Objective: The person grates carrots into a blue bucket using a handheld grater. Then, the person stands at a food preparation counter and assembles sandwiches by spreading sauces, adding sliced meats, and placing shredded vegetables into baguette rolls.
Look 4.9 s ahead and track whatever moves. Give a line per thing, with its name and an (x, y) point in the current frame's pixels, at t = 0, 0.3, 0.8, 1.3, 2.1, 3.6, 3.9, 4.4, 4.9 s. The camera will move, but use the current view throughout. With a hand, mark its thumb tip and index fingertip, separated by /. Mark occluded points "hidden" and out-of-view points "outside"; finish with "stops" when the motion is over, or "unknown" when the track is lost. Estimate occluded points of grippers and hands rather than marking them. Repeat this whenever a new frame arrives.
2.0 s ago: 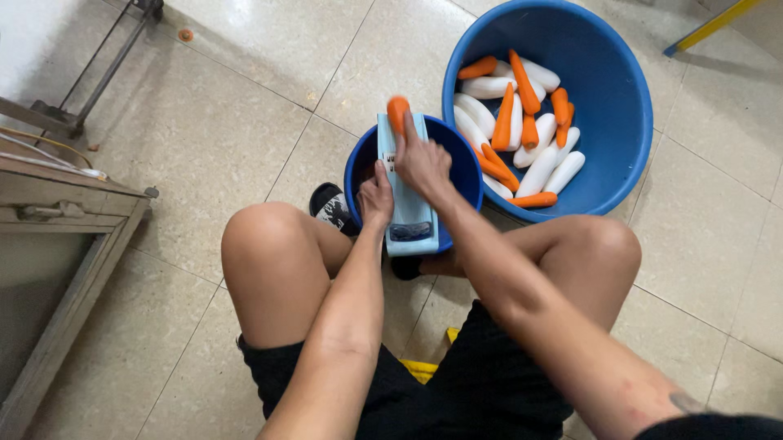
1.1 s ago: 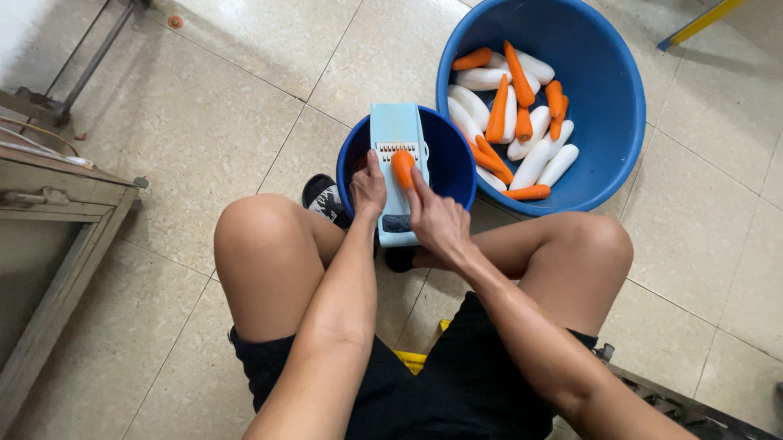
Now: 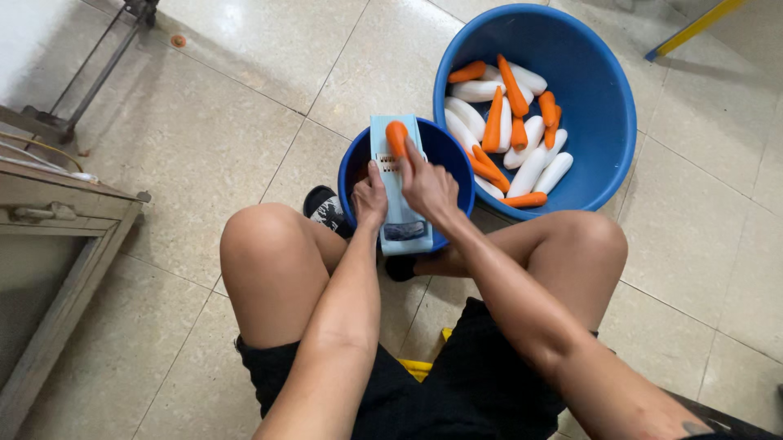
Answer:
peeled carrot: (398, 139) (395, 160) (400, 198) (398, 170) (398, 193) (390, 105) (396, 200) (399, 182) (393, 135)
right hand: (405, 162)/(410, 137) (399, 178)/(405, 152) (409, 221)/(410, 192) (407, 192)/(409, 168) (405, 216)/(408, 188) (389, 117)/(395, 98) (405, 224)/(405, 201) (405, 202)/(407, 182) (396, 151)/(400, 133)

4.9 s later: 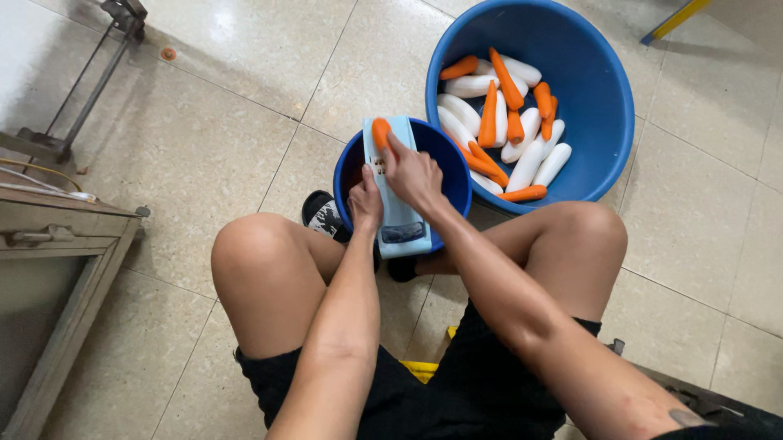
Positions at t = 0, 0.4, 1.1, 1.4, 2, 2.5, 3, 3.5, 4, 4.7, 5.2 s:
light blue handheld grater: (395, 189) (394, 187) (397, 187) (395, 183) (398, 185) (396, 183) (396, 183) (394, 185) (397, 189) (366, 167) (397, 185)
peeled carrot: (382, 134) (382, 142) (382, 109) (399, 187) (381, 108) (384, 145) (393, 195) (397, 188) (393, 116) (474, 159) (413, 199)
left hand: (367, 164)/(377, 179) (365, 165)/(378, 180) (366, 166)/(378, 181) (366, 164)/(379, 177) (367, 164)/(378, 179) (365, 162)/(377, 179) (364, 163)/(379, 178) (365, 165)/(380, 177) (366, 167)/(378, 180) (344, 153)/(380, 152) (370, 163)/(377, 176)
right hand: (385, 151)/(389, 132) (384, 159)/(385, 144) (385, 126)/(388, 114) (406, 207)/(409, 183) (384, 124)/(390, 112) (388, 161)/(390, 145) (401, 214)/(403, 193) (405, 206)/(407, 185) (396, 121)/(402, 109) (463, 163)/(471, 160) (414, 215)/(424, 188)

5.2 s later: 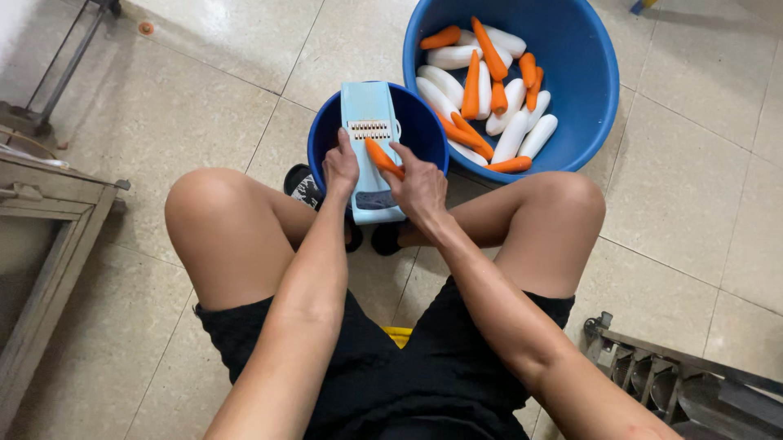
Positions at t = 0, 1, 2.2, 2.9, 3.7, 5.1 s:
peeled carrot: (382, 158) (362, 133) (363, 87) (364, 121) (371, 163) (365, 118)
right hand: (383, 174)/(393, 147) (371, 155)/(371, 130) (377, 111)/(370, 84) (385, 149)/(371, 119) (392, 192)/(379, 157) (367, 135)/(369, 115)

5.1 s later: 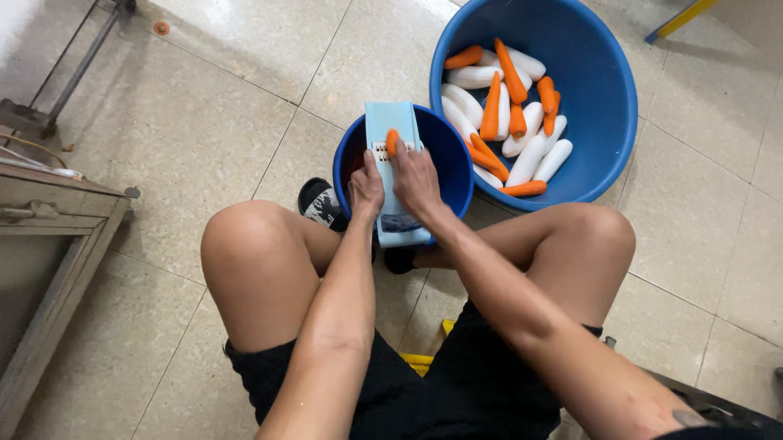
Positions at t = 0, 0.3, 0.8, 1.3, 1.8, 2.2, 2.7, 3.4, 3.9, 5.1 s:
peeled carrot: (393, 143) (399, 146) (386, 97) (389, 116) (395, 169) (393, 157) (390, 114) (388, 131) (396, 171) (393, 187)
right hand: (394, 160)/(398, 140) (403, 162)/(408, 144) (389, 105)/(393, 104) (392, 126)/(396, 120) (399, 186)/(402, 170) (400, 170)/(401, 157) (392, 126)/(397, 116) (391, 141)/(394, 134) (400, 186)/(403, 169) (399, 198)/(400, 182)

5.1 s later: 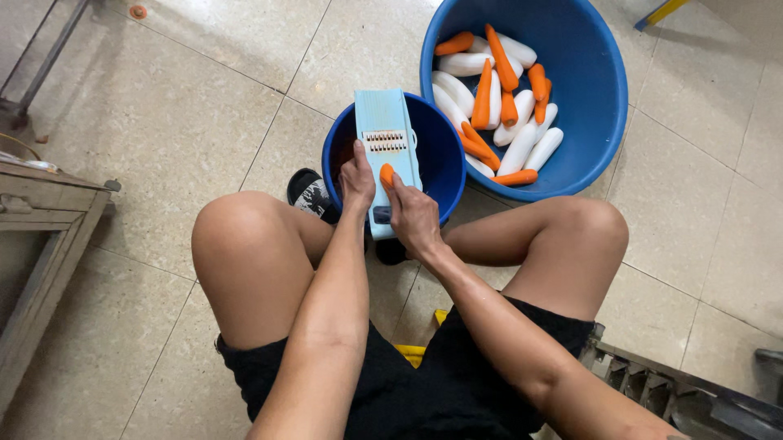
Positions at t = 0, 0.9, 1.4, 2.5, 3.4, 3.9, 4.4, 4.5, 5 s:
peeled carrot: (387, 176) (388, 163) (395, 168) (381, 84) (396, 167) (389, 122) (376, 88) (381, 98) (389, 163)
right hand: (392, 188)/(394, 172) (390, 175)/(392, 172) (400, 177)/(400, 169) (383, 93)/(386, 98) (402, 175)/(403, 171) (395, 125)/(400, 127) (381, 92)/(384, 95) (383, 102)/(389, 99) (395, 173)/(398, 173)

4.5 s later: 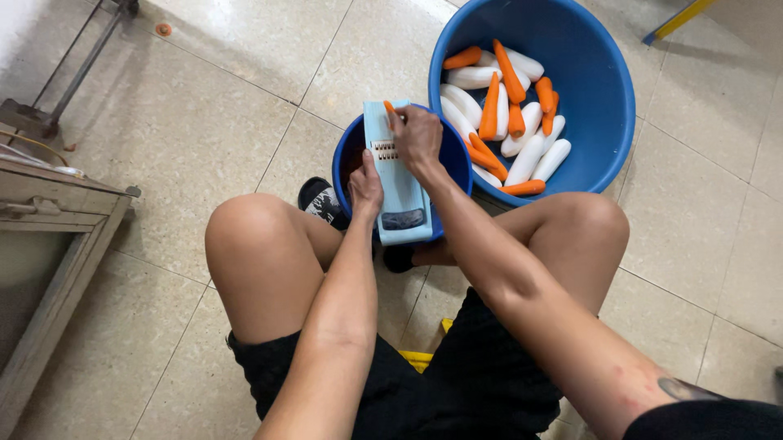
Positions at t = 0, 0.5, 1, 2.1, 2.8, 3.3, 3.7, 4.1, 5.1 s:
light blue handheld grater: (398, 172) (396, 173) (398, 173) (399, 174) (398, 170) (397, 172) (398, 173) (401, 173) (419, 179)
peeled carrot: (389, 109) (396, 171) (399, 172) (388, 103) (398, 150) (407, 163) (407, 166) (401, 86) hidden
left hand: (367, 150)/(378, 162) (367, 151)/(383, 164) (370, 151)/(383, 162) (369, 152)/(382, 163) (370, 149)/(384, 163) (370, 150)/(386, 162) (370, 150)/(385, 164) (371, 150)/(383, 163) (440, 84)/(418, 66)
right hand: (391, 113)/(397, 110) (402, 180)/(404, 180) (407, 177)/(408, 175) (395, 111)/(396, 115) (400, 157)/(402, 159) (410, 172)/(410, 167) (412, 171)/(413, 169) (407, 92)/(406, 89) (473, 124)/(471, 120)

